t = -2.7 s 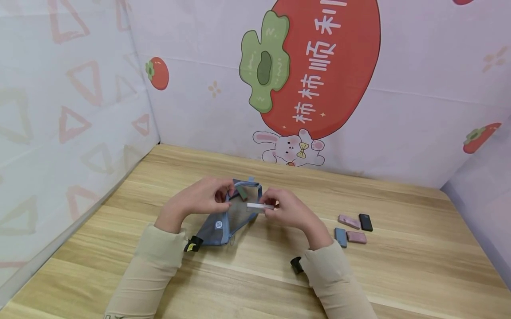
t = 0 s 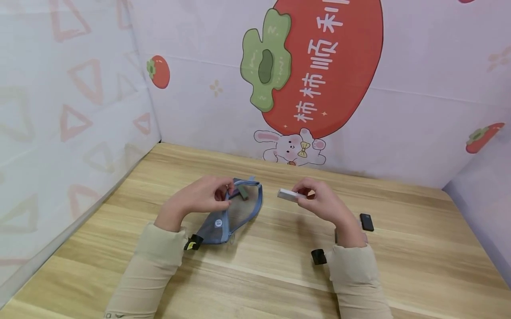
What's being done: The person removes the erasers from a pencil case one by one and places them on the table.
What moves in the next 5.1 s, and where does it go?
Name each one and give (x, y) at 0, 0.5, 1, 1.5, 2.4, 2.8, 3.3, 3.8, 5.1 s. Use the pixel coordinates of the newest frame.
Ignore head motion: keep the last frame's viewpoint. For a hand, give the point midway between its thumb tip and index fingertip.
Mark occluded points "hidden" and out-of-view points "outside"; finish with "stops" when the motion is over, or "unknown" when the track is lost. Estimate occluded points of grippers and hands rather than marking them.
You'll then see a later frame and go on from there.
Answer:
white eraser: (291, 196) (299, 193) (313, 190) (327, 191) (344, 204) (349, 208) (359, 213) (367, 218) (388, 237)
right hand: (296, 198) (304, 195) (318, 192) (332, 193) (349, 206) (356, 210) (365, 216) (374, 221) (396, 241)

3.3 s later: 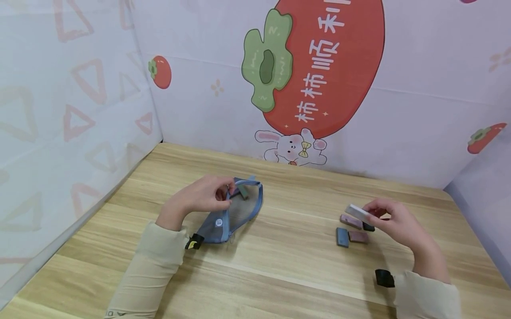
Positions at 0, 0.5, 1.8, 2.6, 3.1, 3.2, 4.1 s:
white eraser: (360, 214) (368, 219) (392, 237) stops
right hand: (366, 216) (375, 221) (397, 241) (394, 245) (393, 244) (392, 244) (393, 229)

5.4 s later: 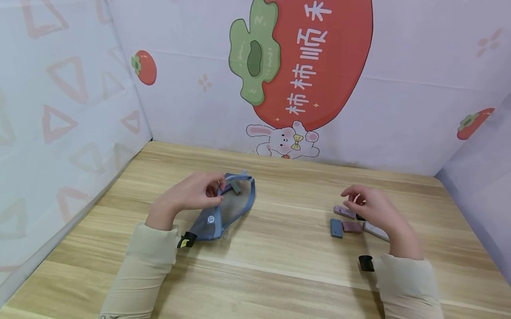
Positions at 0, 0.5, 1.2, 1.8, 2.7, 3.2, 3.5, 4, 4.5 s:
right hand: (346, 202) (318, 196) (296, 193) (274, 190) (245, 192) (237, 194) (234, 195) (231, 195) (235, 202)

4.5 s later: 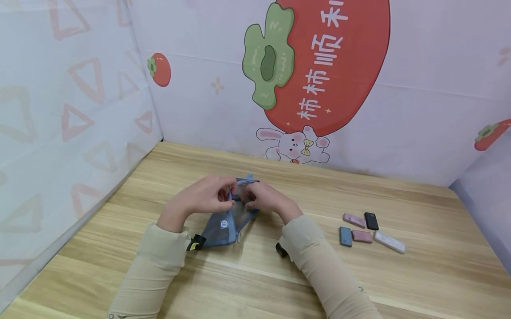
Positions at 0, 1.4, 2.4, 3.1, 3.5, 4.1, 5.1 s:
green eraser: (245, 196) (243, 204) (245, 208) (249, 210) (252, 211) (258, 209) (272, 204)
right hand: (244, 204) (245, 206) (245, 211) (249, 213) (252, 213) (258, 212) (270, 206)

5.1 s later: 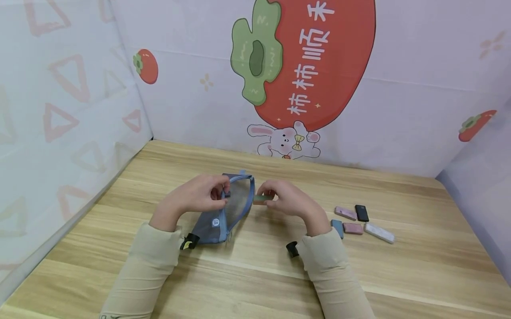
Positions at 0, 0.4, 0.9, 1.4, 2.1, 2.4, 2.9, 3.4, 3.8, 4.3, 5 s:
green eraser: (263, 199) (267, 197) (274, 194) (279, 193) (288, 189) (294, 188) (305, 188) (314, 189) (322, 190) (335, 194) (343, 197)
right hand: (261, 202) (266, 199) (273, 196) (278, 196) (289, 190) (295, 189) (305, 189) (315, 191) (324, 192) (335, 196) (344, 198)

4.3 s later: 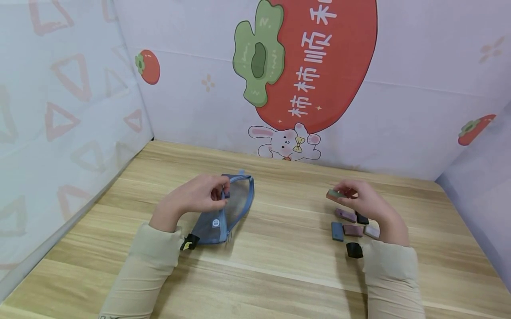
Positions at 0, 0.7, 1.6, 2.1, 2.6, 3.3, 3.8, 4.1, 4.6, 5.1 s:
right hand: (335, 198) (345, 200) (345, 200) (343, 203) (346, 205) (346, 202) (343, 198) (339, 195) (326, 194) (313, 190)

